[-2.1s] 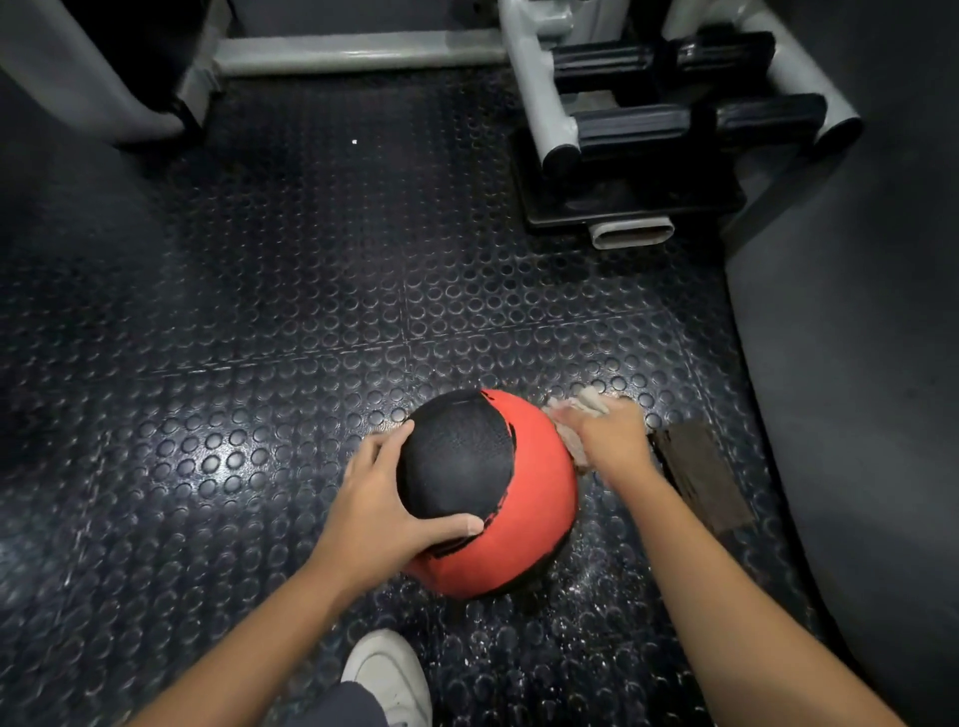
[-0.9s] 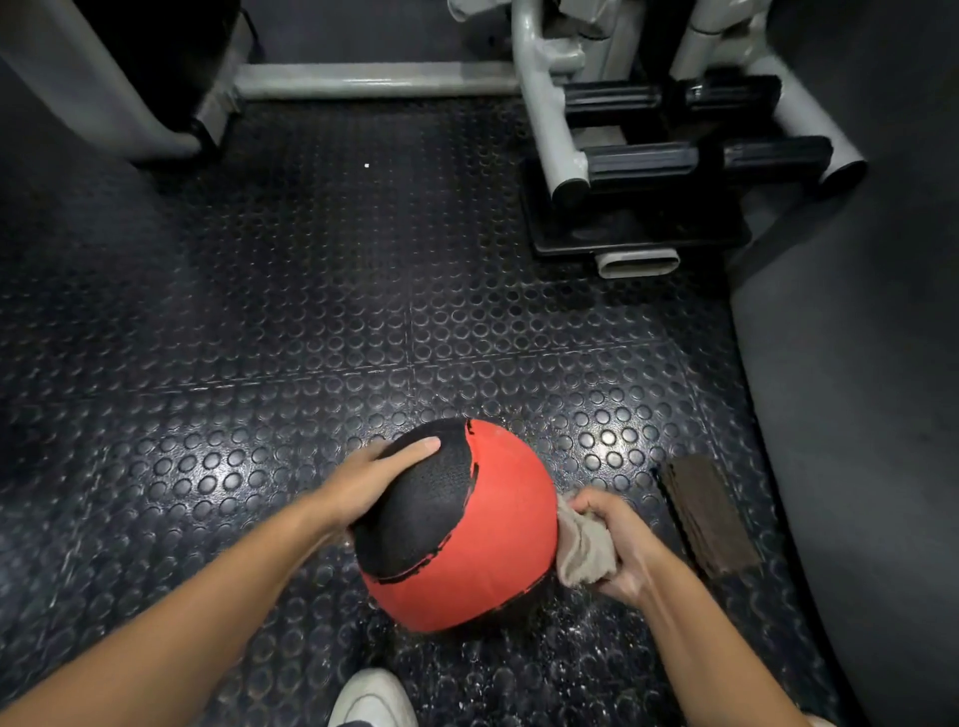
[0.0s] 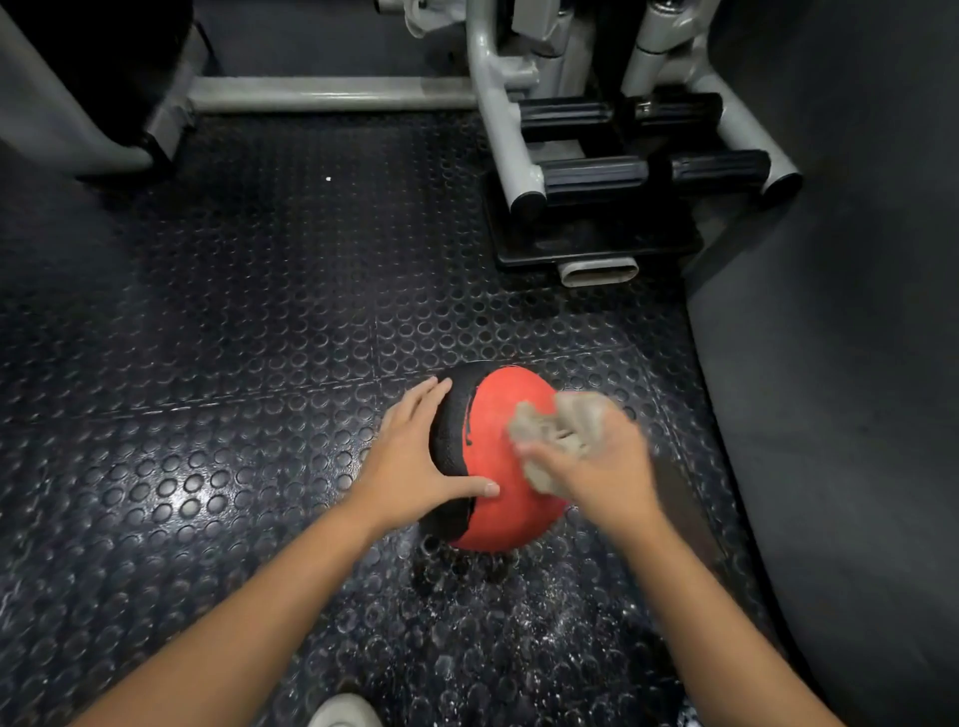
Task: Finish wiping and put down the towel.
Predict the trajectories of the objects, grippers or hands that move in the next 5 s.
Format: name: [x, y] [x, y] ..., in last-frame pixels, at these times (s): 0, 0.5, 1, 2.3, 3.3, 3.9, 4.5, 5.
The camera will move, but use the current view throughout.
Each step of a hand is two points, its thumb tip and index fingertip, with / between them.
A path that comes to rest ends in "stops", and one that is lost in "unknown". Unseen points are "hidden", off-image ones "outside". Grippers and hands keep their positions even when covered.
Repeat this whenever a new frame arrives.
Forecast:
red and black medicine ball: [487, 456] [499, 454] [505, 455] [490, 454] [470, 489] [477, 485] [482, 489] [477, 478]
beige towel: [554, 435] [548, 369] [534, 361] [559, 369] [530, 434] [546, 411] [529, 395] [563, 399]
left hand: [503, 489]/[449, 376] [518, 481]/[453, 373] [530, 481]/[470, 369] [501, 488]/[439, 381] [490, 530]/[429, 397] [498, 529]/[438, 394] [502, 540]/[451, 398] [495, 512]/[446, 383]
right hand: [521, 440]/[548, 432] [520, 382]/[551, 391] [523, 364]/[551, 376] [541, 360]/[559, 374] [505, 420]/[510, 436] [536, 394]/[551, 418] [515, 385]/[546, 403] [541, 393]/[559, 405]

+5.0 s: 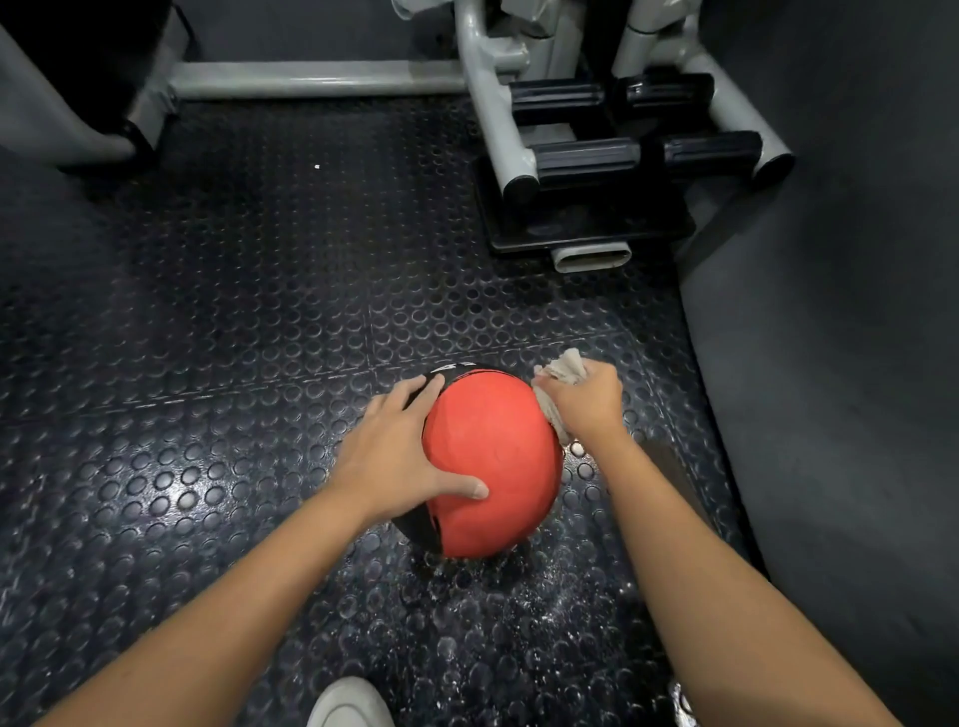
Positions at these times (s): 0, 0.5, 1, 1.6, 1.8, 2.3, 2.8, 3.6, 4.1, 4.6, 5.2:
red and black medicine ball: [475, 462] [474, 459] [460, 473] [458, 486] [454, 485] [452, 480] [457, 481] [462, 476] [468, 475] [452, 493] [450, 485]
beige towel: [559, 382] [582, 423] [549, 393] [481, 389] [477, 387] [479, 364] [500, 365] [558, 422] [533, 375] [549, 432] [570, 453]
left hand: [494, 494]/[441, 368] [498, 484]/[436, 369] [455, 524]/[462, 379] [489, 489]/[442, 383] [483, 481]/[437, 381] [475, 479]/[430, 383] [471, 481]/[431, 386] [472, 469]/[432, 382] [492, 458]/[440, 376] [459, 508]/[404, 417] [471, 483]/[424, 394]
right hand: [536, 377]/[555, 389] [561, 405]/[574, 423] [519, 393]/[531, 377] [462, 394]/[480, 392] [454, 387]/[485, 388] [466, 371]/[496, 373] [479, 372]/[508, 376] [531, 408]/[559, 427] [517, 376]/[542, 387] [522, 419]/[546, 442] [544, 442]/[569, 467]

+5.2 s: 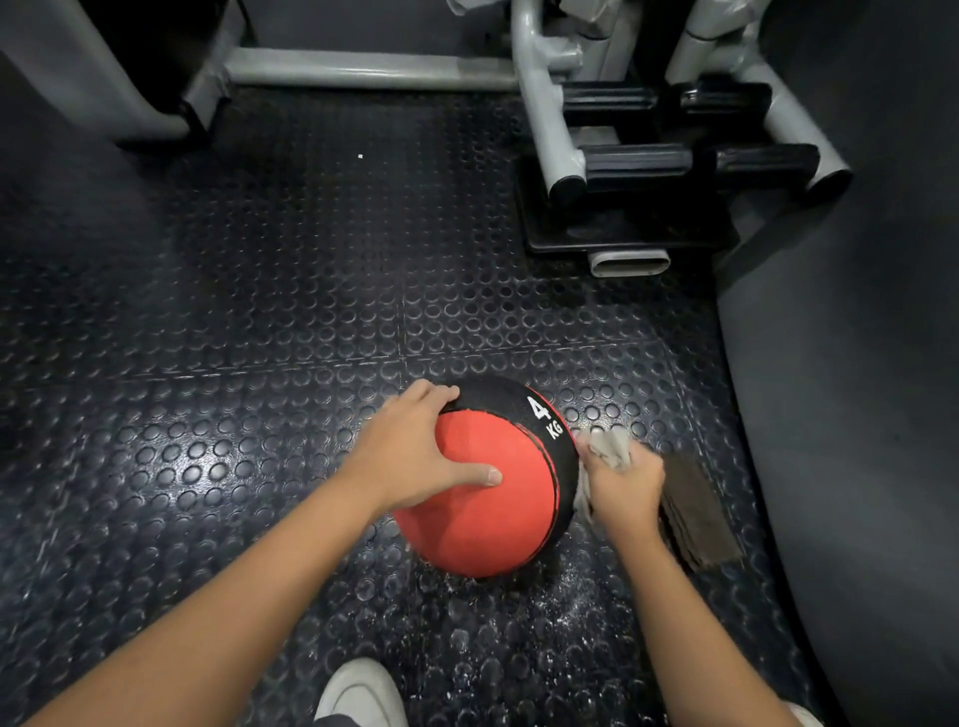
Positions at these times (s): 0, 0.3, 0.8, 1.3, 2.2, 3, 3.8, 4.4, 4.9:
red and black medicine ball: [485, 477] [483, 473] [501, 470] [507, 470] stops
beige towel: [602, 457] [556, 399] [635, 452] [648, 465] [664, 349] [691, 383] [647, 357] [722, 351] [721, 406]
left hand: [505, 478]/[460, 386] [505, 469]/[456, 382] [500, 488]/[454, 383] [498, 476]/[468, 394] [612, 313]/[612, 322] [681, 320]/[645, 304] [639, 295]/[662, 245] [703, 356]/[759, 246] [736, 319]/[692, 309]
right hand: [576, 444]/[600, 470] [540, 394]/[564, 420] [607, 425]/[621, 439] [621, 433]/[632, 445] [764, 325]/[701, 311] [719, 329]/[704, 325] [743, 316]/[695, 316] [756, 323]/[720, 301] [720, 413]/[710, 334]

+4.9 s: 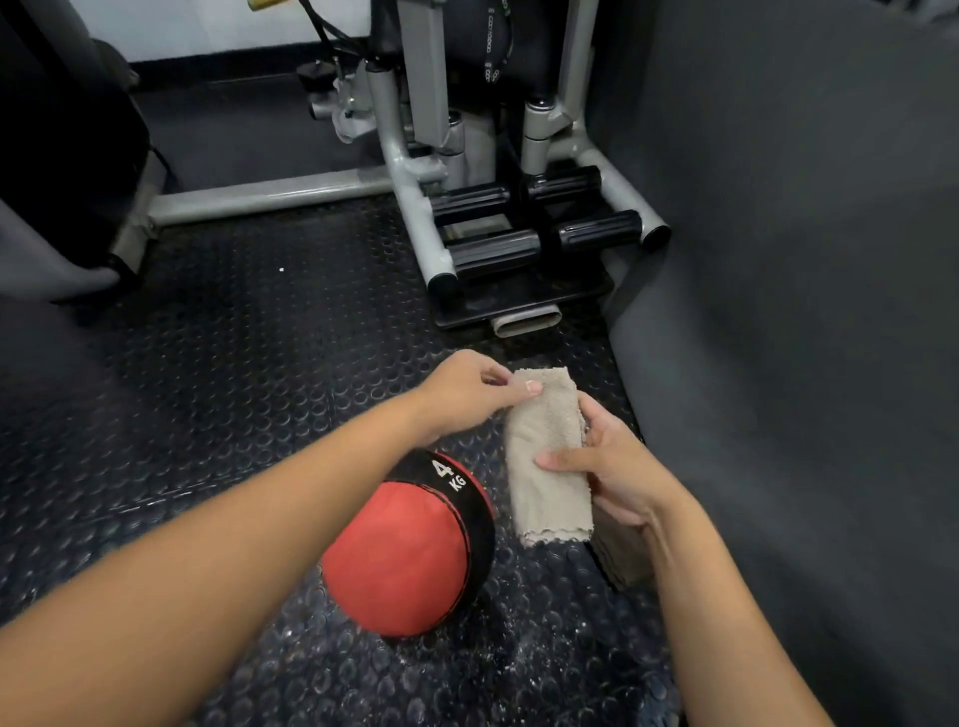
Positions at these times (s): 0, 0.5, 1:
beige towel: [547, 456] [623, 483] [615, 528]
left hand: [541, 387]/[523, 379] [602, 441]/[589, 427] [589, 490]/[589, 484]
right hand: [535, 465]/[531, 400] [637, 503]/[638, 502] [624, 541]/[643, 545]

